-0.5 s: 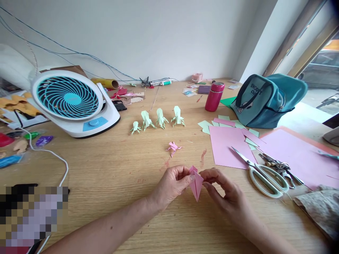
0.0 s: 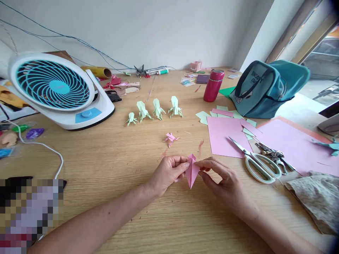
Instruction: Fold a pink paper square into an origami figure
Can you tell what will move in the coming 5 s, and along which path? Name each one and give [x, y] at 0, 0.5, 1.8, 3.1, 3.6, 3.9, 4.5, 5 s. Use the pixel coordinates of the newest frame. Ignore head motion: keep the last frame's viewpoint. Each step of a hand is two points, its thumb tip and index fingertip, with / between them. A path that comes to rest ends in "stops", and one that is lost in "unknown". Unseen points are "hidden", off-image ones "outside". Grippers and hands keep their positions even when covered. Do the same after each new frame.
partly folded pink origami paper: [192, 171] [193, 171] [195, 187] [195, 182] stops
left hand: [196, 162]/[193, 170] [198, 164]/[196, 171] [197, 191]/[198, 183] [190, 196]/[198, 186] [189, 196]/[199, 185] [189, 196]/[199, 184] [188, 196]/[200, 181] [187, 198]/[199, 184]
right hand: [201, 171]/[194, 167] [201, 173]/[195, 166] [199, 186]/[201, 192] [200, 178]/[199, 181] [200, 176]/[200, 179] [202, 177]/[196, 179] [210, 196]/[194, 187] [205, 191]/[193, 174]

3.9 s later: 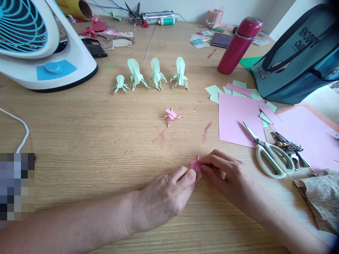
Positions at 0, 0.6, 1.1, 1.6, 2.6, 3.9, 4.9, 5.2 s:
partly folded pink origami paper: [196, 169] [196, 166] [196, 169] [196, 169] [196, 169] [193, 179] stops
left hand: [187, 185]/[200, 173] [187, 187]/[202, 171] [185, 187]/[200, 174] [185, 187]/[202, 173] [189, 191]/[198, 179] [189, 175]/[194, 179] [184, 181]/[199, 172] [182, 182]/[200, 170]
right hand: [205, 166]/[197, 168] [212, 189]/[195, 176] [206, 182]/[195, 162] [206, 175]/[196, 159] [209, 184]/[199, 174] [203, 185]/[194, 181] [207, 189]/[192, 182] [210, 192]/[193, 182]

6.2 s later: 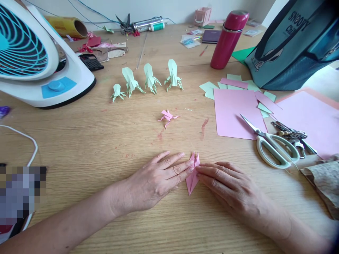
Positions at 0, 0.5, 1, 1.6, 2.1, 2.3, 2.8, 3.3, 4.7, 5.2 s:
partly folded pink origami paper: [193, 174] [193, 174] [194, 174] [193, 176] [194, 175] [193, 176] [194, 173] [194, 173] [194, 180] [189, 183]
left hand: [173, 181]/[194, 169] [183, 198]/[193, 170] [190, 206]/[197, 170] [187, 209]/[199, 169] [189, 211]/[199, 167] [190, 212]/[200, 167] [183, 200]/[201, 170] [183, 193]/[202, 173] [187, 218]/[199, 183] [191, 215]/[182, 191]
right hand: [210, 187]/[195, 178] [208, 180]/[193, 166] [203, 179]/[195, 162] [209, 181]/[194, 163] [210, 183]/[195, 169] [212, 188]/[197, 176] [206, 202]/[197, 192] [204, 210]/[190, 194] [215, 187]/[199, 173] [207, 184]/[193, 172]

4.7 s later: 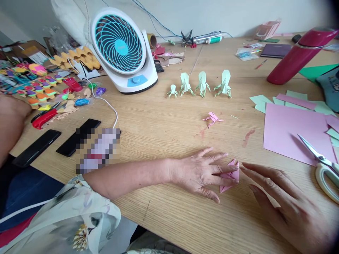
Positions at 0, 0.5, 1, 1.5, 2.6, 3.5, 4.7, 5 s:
partly folded pink origami paper: [230, 176] [225, 177] [226, 174] [229, 172] [230, 174] [224, 169] stops
left hand: [217, 206]/[234, 183] [224, 202]/[216, 182] [219, 186]/[226, 178] [223, 176]/[228, 176] [229, 182]/[231, 180] [222, 175]/[219, 176] [219, 171]/[213, 176] [219, 170]/[213, 176]
right hand: [255, 189]/[242, 169] [244, 184]/[233, 168] [243, 183]/[233, 167] [244, 182]/[232, 172] [240, 184]/[229, 180] [235, 187]/[226, 184] [229, 182]/[223, 182] [230, 182]/[224, 183]

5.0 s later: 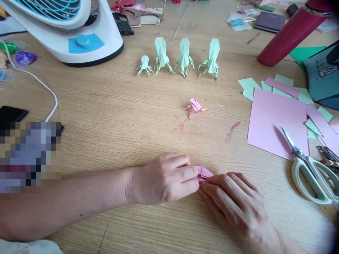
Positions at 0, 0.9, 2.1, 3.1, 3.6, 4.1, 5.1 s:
partly folded pink origami paper: [202, 174] [200, 174] [206, 176] [207, 177] stops
left hand: [197, 180]/[189, 186] [199, 178]/[193, 182] [205, 180]/[200, 180] [203, 180]/[196, 184] [203, 177]/[197, 183] [199, 177]/[198, 183] [200, 175]/[196, 180]
right hand: [208, 191]/[202, 191] [203, 183]/[201, 185] [220, 187]/[215, 190] [219, 186]/[218, 193] [219, 187]/[219, 194] [213, 187]/[214, 191] [228, 193]/[222, 193]

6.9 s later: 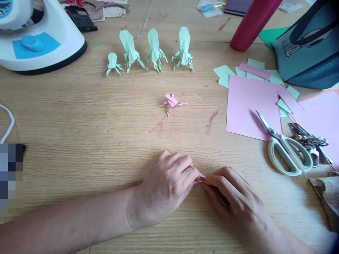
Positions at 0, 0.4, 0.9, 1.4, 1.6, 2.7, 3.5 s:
right hand: [209, 185]/[201, 184] [212, 186]/[205, 187] [225, 206]/[204, 194] [225, 209]/[199, 196] [226, 209]/[201, 193] [222, 210]/[202, 197] [221, 209]/[204, 195]

